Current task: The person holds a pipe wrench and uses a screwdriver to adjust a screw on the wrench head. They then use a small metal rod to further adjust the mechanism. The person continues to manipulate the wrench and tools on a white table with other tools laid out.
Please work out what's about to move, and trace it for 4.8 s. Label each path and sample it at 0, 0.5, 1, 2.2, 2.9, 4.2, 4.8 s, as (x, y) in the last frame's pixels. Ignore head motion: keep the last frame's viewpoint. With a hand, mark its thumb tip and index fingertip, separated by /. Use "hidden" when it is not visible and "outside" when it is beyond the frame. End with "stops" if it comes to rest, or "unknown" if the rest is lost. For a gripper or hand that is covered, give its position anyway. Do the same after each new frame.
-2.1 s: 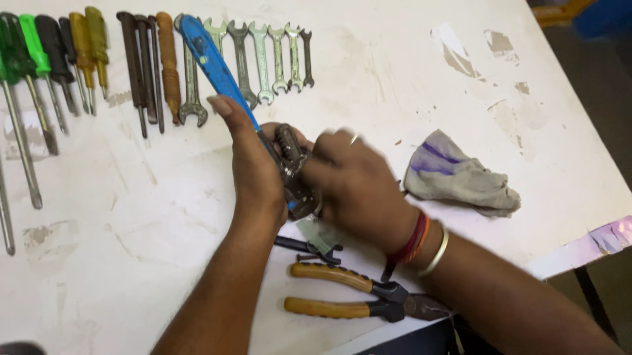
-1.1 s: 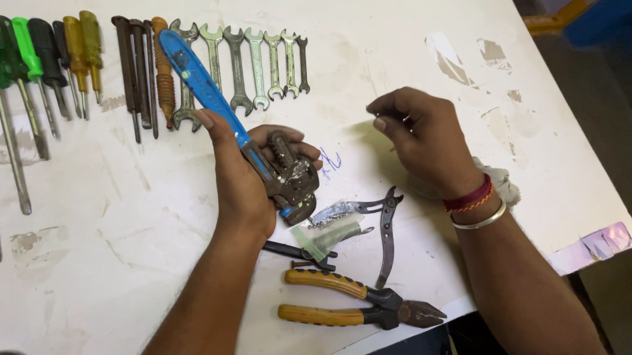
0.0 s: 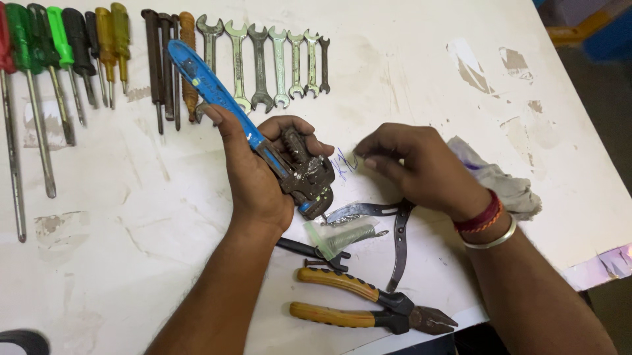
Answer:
small dark metal nail: (357, 161) (353, 161) (321, 171) hidden hidden hidden hidden
left hand: (205, 118)/(301, 129) (213, 107)/(306, 132) (221, 104)/(313, 136) (221, 114)/(304, 141) (220, 108)/(303, 139) stops
right hand: (369, 162)/(359, 151) (372, 150)/(358, 145) (331, 177)/(331, 168) (315, 199)/(312, 190) (312, 197)/(310, 188) stops

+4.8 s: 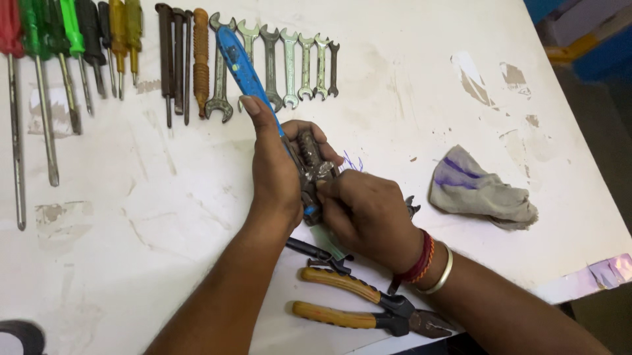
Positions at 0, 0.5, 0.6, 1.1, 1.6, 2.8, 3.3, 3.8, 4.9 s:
blue-handled pipe wrench: (284, 139) (283, 138) (284, 138) (283, 139) (284, 138) (284, 139) (282, 145) (277, 143) (282, 154)
left hand: (241, 101)/(316, 135) (241, 104)/(317, 138) (238, 103)/(315, 137) (238, 102)/(314, 136) (241, 105)/(317, 138) (240, 103)/(315, 137) (240, 105)/(316, 139) (245, 118)/(314, 141) (260, 141)/(320, 147)
right hand: (322, 195)/(322, 187) (324, 197)/(323, 188) (323, 197)/(322, 188) (322, 197)/(319, 188) (322, 195)/(320, 187) (327, 202)/(325, 190) (331, 192)/(330, 182) (334, 179)/(335, 181) (340, 181)/(338, 184)

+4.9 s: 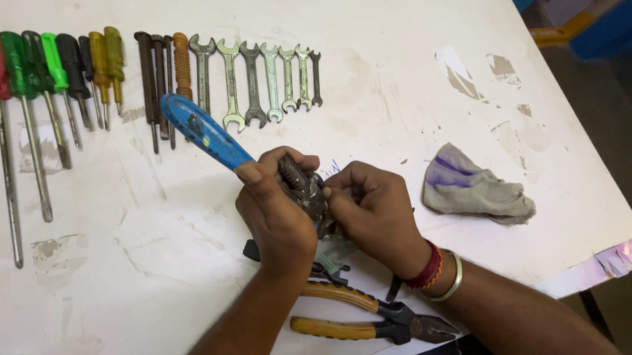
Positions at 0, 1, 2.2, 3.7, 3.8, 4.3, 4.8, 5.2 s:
left hand: (238, 168)/(305, 163) (247, 163)/(307, 163) (255, 164)/(309, 167) (242, 161)/(307, 167) (242, 161)/(308, 168) (242, 159)/(310, 163) (243, 154)/(309, 163) (238, 151)/(306, 162)
right hand: (330, 193)/(327, 197) (330, 185)/(331, 193) (327, 187)/(326, 192) (324, 194)/(322, 198) (327, 198)/(323, 202) (318, 191)/(316, 185) (316, 202)/(310, 193) (316, 189)/(312, 183)

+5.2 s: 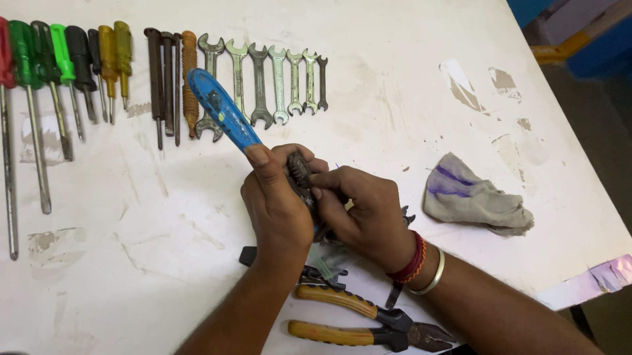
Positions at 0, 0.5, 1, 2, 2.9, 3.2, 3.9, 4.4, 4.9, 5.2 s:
blue-handled pipe wrench: (271, 162) (268, 160) (274, 161) (278, 159) (276, 157) (276, 158) (280, 156) (275, 156) (282, 159) (288, 158)
small dark metal nail: hidden hidden hidden (332, 155) (315, 171) (312, 174) (316, 168) (315, 165) (320, 179) (324, 176)
left hand: (250, 148)/(313, 162) (244, 147)/(311, 163) (257, 148)/(315, 164) (255, 141)/(318, 164) (253, 131)/(316, 167) (253, 130)/(315, 166) (260, 130)/(318, 169) (255, 130)/(314, 166) (259, 130)/(321, 169) (264, 130)/(323, 162)
right hand: (321, 190)/(318, 183) (320, 195)/(319, 187) (325, 186)/(321, 176) (345, 169)/(342, 126) (328, 172)/(326, 166) (326, 174)/(326, 168) (321, 172)/(325, 170) (326, 169)/(327, 167) (326, 184)/(329, 175) (332, 176)/(334, 172)

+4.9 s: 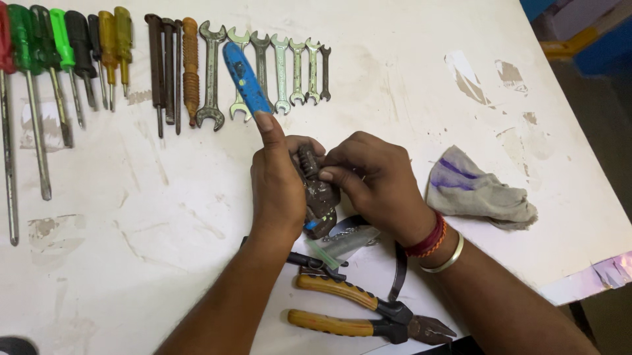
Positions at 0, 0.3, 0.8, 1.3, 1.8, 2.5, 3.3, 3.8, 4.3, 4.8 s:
blue-handled pipe wrench: (279, 147) (286, 147) (285, 149) (285, 148) (287, 147) (287, 150) (296, 154) stops
small dark metal nail: (319, 169) (323, 165) (322, 170) (321, 171) (323, 166) (310, 183) (301, 147) stops
left hand: (256, 116)/(320, 159) (261, 116)/(322, 152) (263, 116)/(317, 154) (264, 115)/(317, 153) (252, 119)/(317, 151) (248, 119)/(317, 151) (258, 118)/(317, 150) (263, 122)/(312, 155) (263, 125)/(305, 161) (264, 126)/(304, 154)
right hand: (324, 174)/(328, 164) (331, 166)/(333, 162) (333, 171)/(335, 165) (333, 171)/(333, 165) (334, 166)/(337, 163) (319, 184)/(323, 177) (314, 153)/(313, 143) (311, 155)/(312, 152) stops

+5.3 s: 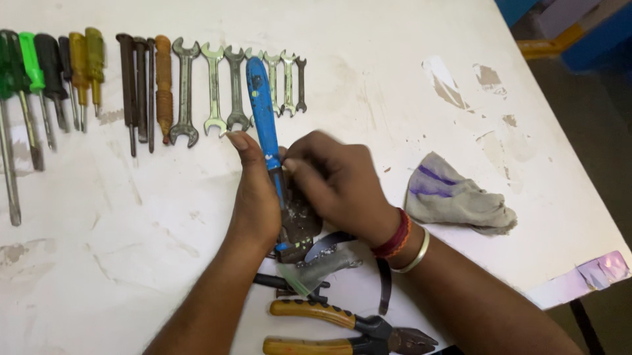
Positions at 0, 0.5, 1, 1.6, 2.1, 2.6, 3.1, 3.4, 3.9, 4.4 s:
blue-handled pipe wrench: (275, 168) (276, 170) (278, 167) (281, 167) (279, 170) (278, 168) (278, 172) (285, 171) (289, 176) (284, 173)
small dark metal nail: (279, 166) (289, 136) hidden hidden hidden hidden hidden hidden hidden hidden
left hand: (234, 141)/(287, 156) (234, 137)/(301, 169) (242, 134)/(286, 142) (254, 135)/(294, 181) (252, 138)/(295, 179) (252, 136)/(293, 181) (247, 140)/(290, 155) (259, 142)/(298, 180) (262, 138)/(303, 172) (255, 135)/(308, 172)
right hand: (295, 166)/(294, 161) (295, 142)/(291, 136) (283, 166)/(268, 148) (287, 176)/(274, 159) (288, 174)/(276, 155) (290, 177)/(280, 164) (291, 177)/(276, 159) (296, 170)/(281, 147) (296, 181)/(279, 156) (301, 174)/(283, 154)

